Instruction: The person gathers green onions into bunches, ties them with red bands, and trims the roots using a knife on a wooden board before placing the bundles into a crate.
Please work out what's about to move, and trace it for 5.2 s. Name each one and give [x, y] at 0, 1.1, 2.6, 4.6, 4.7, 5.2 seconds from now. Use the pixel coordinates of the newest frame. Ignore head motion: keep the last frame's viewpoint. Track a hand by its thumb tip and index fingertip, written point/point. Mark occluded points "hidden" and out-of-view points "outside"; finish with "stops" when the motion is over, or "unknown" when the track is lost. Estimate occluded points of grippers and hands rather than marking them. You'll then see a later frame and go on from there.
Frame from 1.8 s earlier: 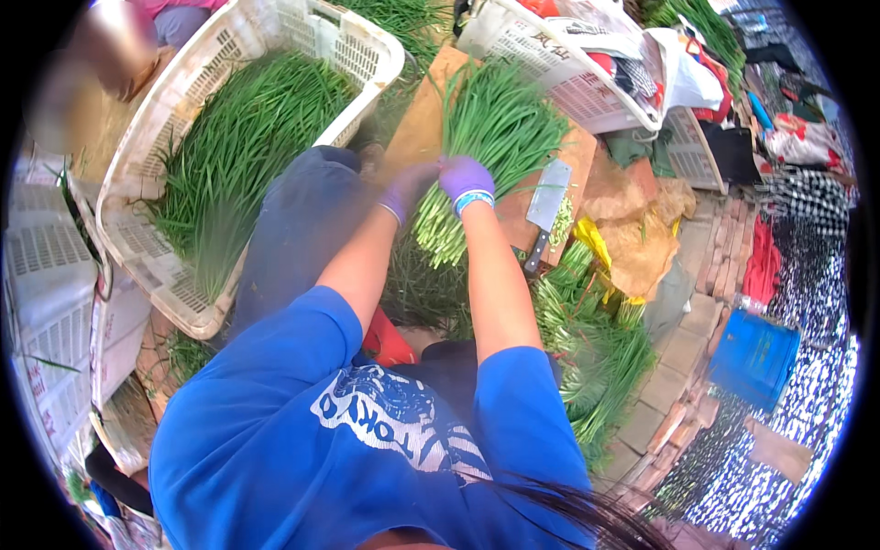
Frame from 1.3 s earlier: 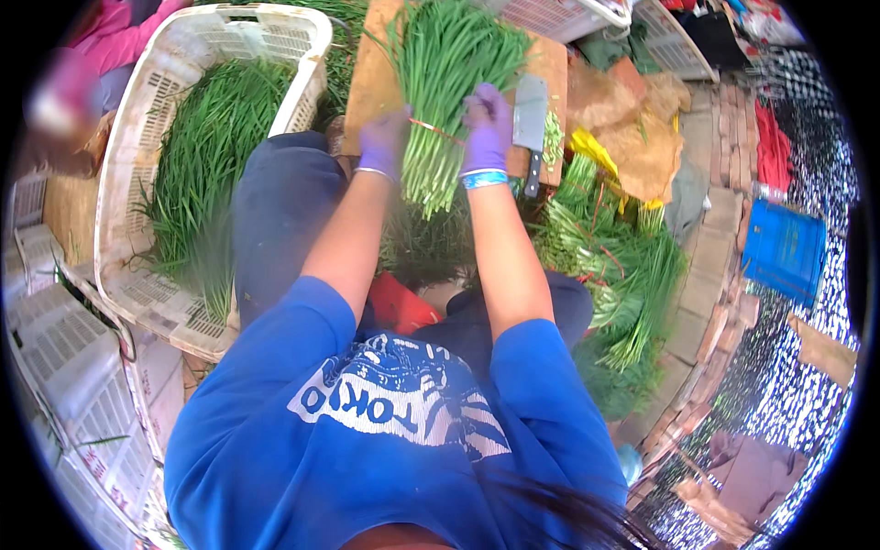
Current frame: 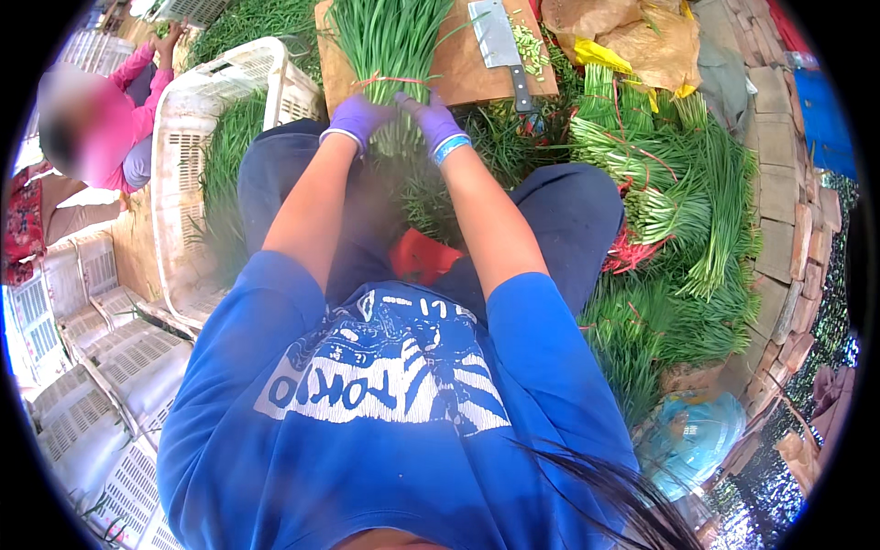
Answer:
bunch of green onions tied with a red band: [393, 58] [382, 60] [371, 73] [367, 81] stops
handful of loose green onions: hidden hidden hidden [109, 334] [108, 335] [503, 153]
left hand: [401, 114]/[369, 105] [357, 125]/[352, 125] [377, 165]/[371, 165] [137, 397]/[144, 339] [137, 397]/[143, 340] [437, 288]/[424, 221]
right hand: [396, 98]/[433, 88] [360, 127]/[426, 93] [401, 107]/[426, 95] [401, 243]/[403, 245] [403, 242]/[405, 245] [475, 326]/[435, 250]

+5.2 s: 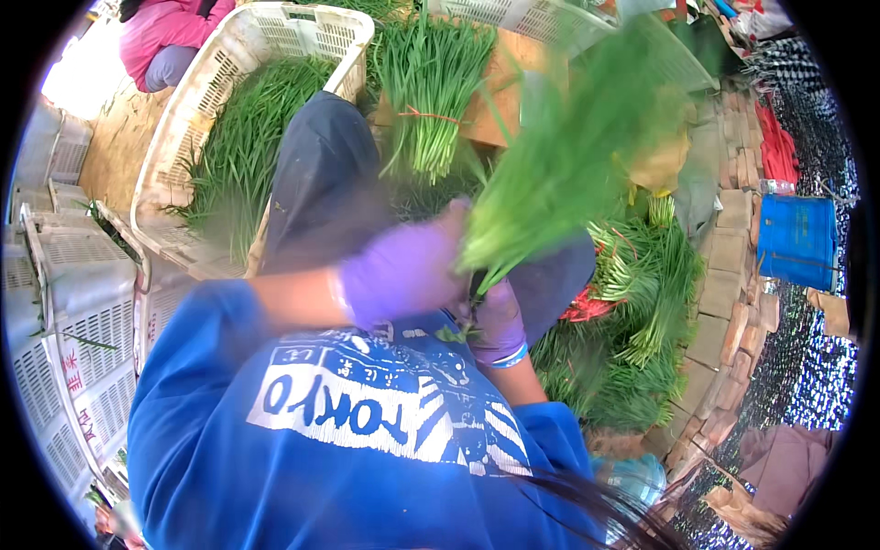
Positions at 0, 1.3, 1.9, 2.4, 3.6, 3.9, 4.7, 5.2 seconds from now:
handful of loose green onions: [557, 172] [661, 303] [662, 289] [663, 267] stops
left hand: [453, 267]/[461, 207] [395, 222]/[430, 169] [358, 101]/[360, 79] [392, 142]/[391, 142] [391, 196]/[393, 192] [392, 158]/[388, 156] [387, 126]/[384, 118] [388, 234]/[386, 233]
right hand: [504, 290]/[463, 233] [639, 341]/[643, 348] [614, 211]/[623, 179] [401, 112]/[402, 84] [394, 109]/[397, 81] stops

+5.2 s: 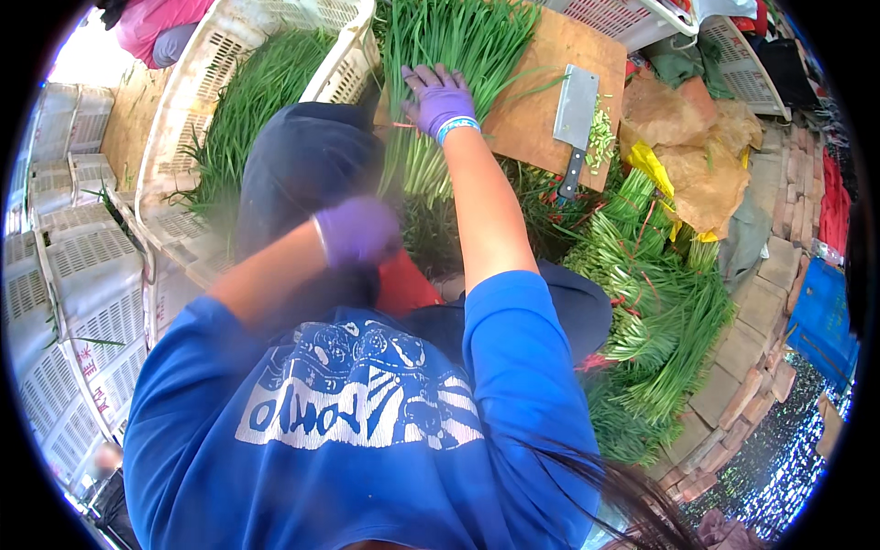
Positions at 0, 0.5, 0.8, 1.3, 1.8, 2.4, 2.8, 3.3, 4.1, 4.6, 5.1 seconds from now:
bunch of green onions tied with a red band: [445, 71] [446, 67] [447, 71] [447, 74] [446, 72] [444, 72] [445, 76] [448, 73] [463, 94] [482, 84] [561, 67]
left hand: [389, 256]/[388, 251] [400, 156]/[394, 154] [369, 227]/[360, 227] [394, 182]/[400, 159] [390, 239]/[387, 234] [416, 213]/[410, 217] [427, 333]/[420, 327] [432, 167]/[430, 151] [431, 86]/[417, 91] [502, 94]/[491, 78] [540, 129]/[540, 90]
right hand: [408, 103]/[411, 68] [410, 102]/[412, 67] [408, 103]/[411, 68] [411, 105]/[413, 70] [407, 101]/[410, 67] [410, 99]/[413, 66] [413, 103]/[415, 70] [413, 106]/[415, 72] [527, 110]/[520, 106] [481, 84]/[491, 82] [543, 142]/[556, 113]

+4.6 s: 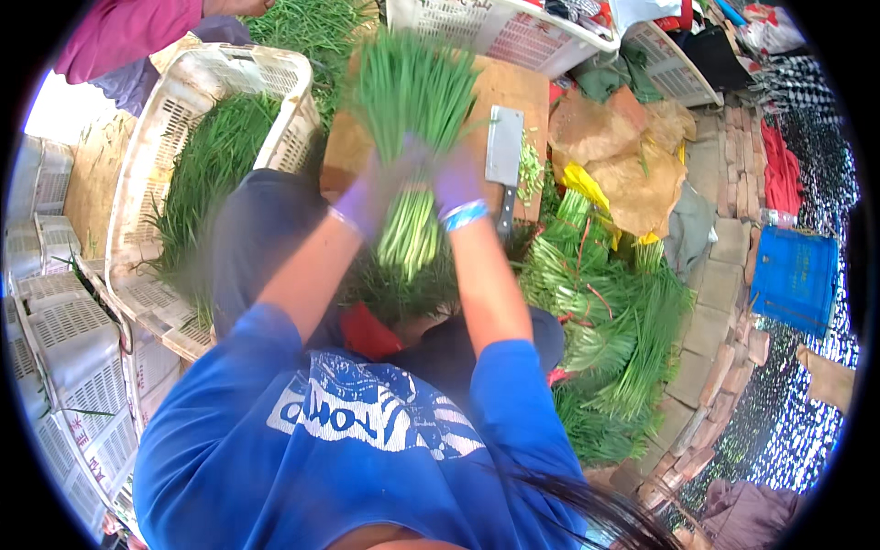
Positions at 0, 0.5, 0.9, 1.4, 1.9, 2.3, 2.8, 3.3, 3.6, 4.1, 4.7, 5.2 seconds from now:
bunch of green onions tied with a red band: [413, 140] [483, 108] [550, 84] [517, 147] [517, 158] [515, 155] [498, 150] [510, 147] [513, 144] [503, 147] [505, 145] [405, 119]
left hand: [430, 150]/[420, 132] [471, 173]/[468, 134] [507, 150]/[520, 75] [474, 187]/[478, 115] [473, 196]/[486, 139] [471, 180]/[486, 138] [465, 194]/[468, 127] [466, 199]/[478, 140] [443, 199]/[458, 133] [442, 193]/[456, 136] [468, 198]/[473, 122] [383, 150]/[427, 156]
right hand: [411, 141]/[421, 135] [476, 183]/[486, 152] [513, 132]/[513, 119] [530, 190]/[546, 180] [500, 193]/[497, 185] [499, 197]/[488, 195] [480, 221]/[472, 222] [538, 209]/[531, 201] [480, 167]/[499, 155] [455, 181]/[457, 186] [419, 293]/[438, 274] [520, 231]/[527, 224]

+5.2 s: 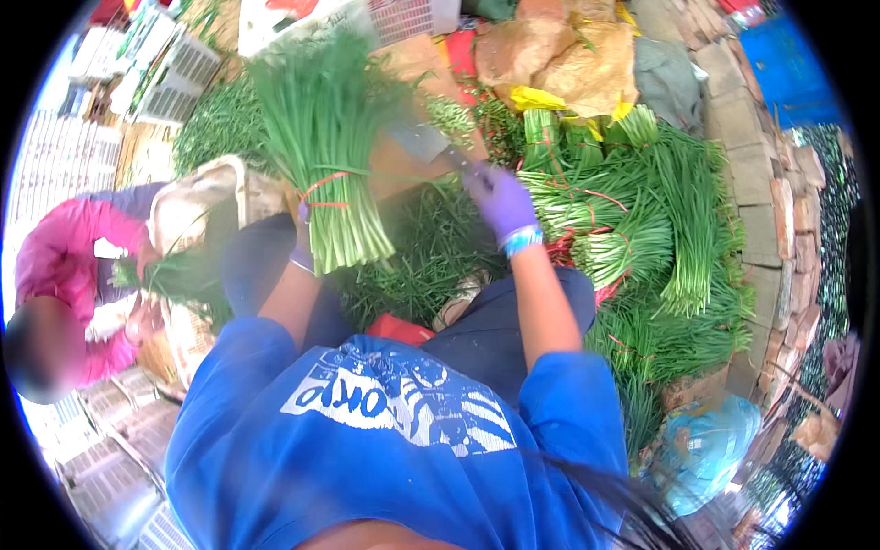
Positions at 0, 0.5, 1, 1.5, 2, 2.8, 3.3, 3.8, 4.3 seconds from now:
bunch of green onions tied with a red band: [327, 154] [335, 144] [338, 151] [333, 150] [332, 151] [387, 350] [422, 401] [280, 188] [317, 159]
cleaver with a black handle: [432, 146] [447, 130] [482, 172] [433, 167] [452, 138] [430, 177] [430, 177] [430, 177] [442, 144]
left hand: [305, 191]/[352, 172] [415, 222]/[420, 200] [413, 163]/[427, 112] [408, 157]/[413, 133] [416, 163]/[419, 137] [398, 405]/[383, 353] [429, 444]/[423, 408] [375, 229]/[381, 147] [384, 156]/[402, 131]
right hand: [468, 182]/[477, 172] [449, 152]/[456, 152] [476, 181]/[478, 180] [427, 170]/[431, 171] [447, 157]/[455, 156] [361, 418]/[377, 339] [405, 455]/[426, 396] [410, 266]/[438, 133] [431, 174]/[453, 164]

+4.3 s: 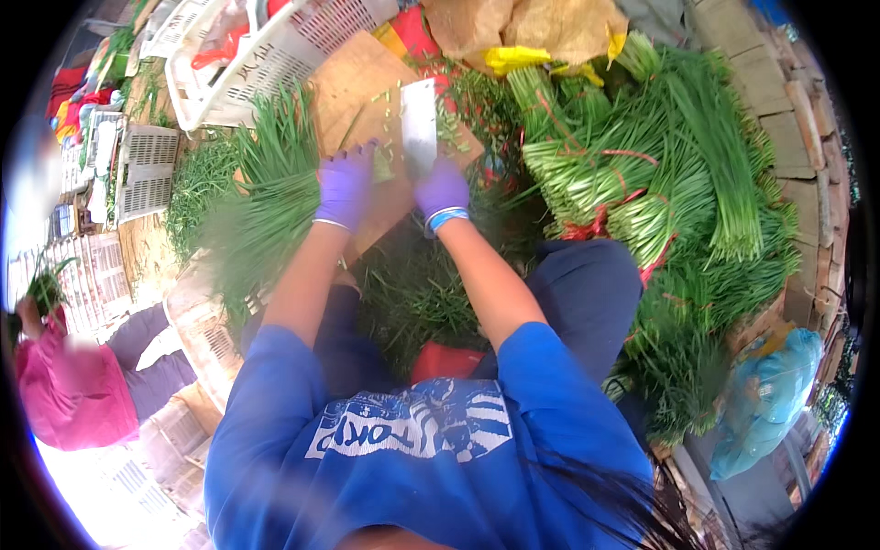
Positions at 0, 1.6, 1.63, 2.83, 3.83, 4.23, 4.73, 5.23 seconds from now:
bunch of green onions tied with a red band: [296, 206] [418, 326] [431, 351] [475, 415] [459, 402] [461, 397] [462, 391] hidden
cleaver with a black handle: [421, 140] [395, 148] stops
left hand: [363, 178]/[372, 144] [431, 521]/[200, 439] [439, 498]/[267, 413] [530, 407]/[551, 362] [537, 399]/[556, 363] unknown
right hand: [421, 178]/[441, 158] [426, 357]/[413, 272] [458, 375]/[444, 272] [534, 486]/[530, 489] [586, 396]/[591, 399] [633, 380]/[639, 376] [655, 422]/[661, 404] [745, 430]/[746, 423]

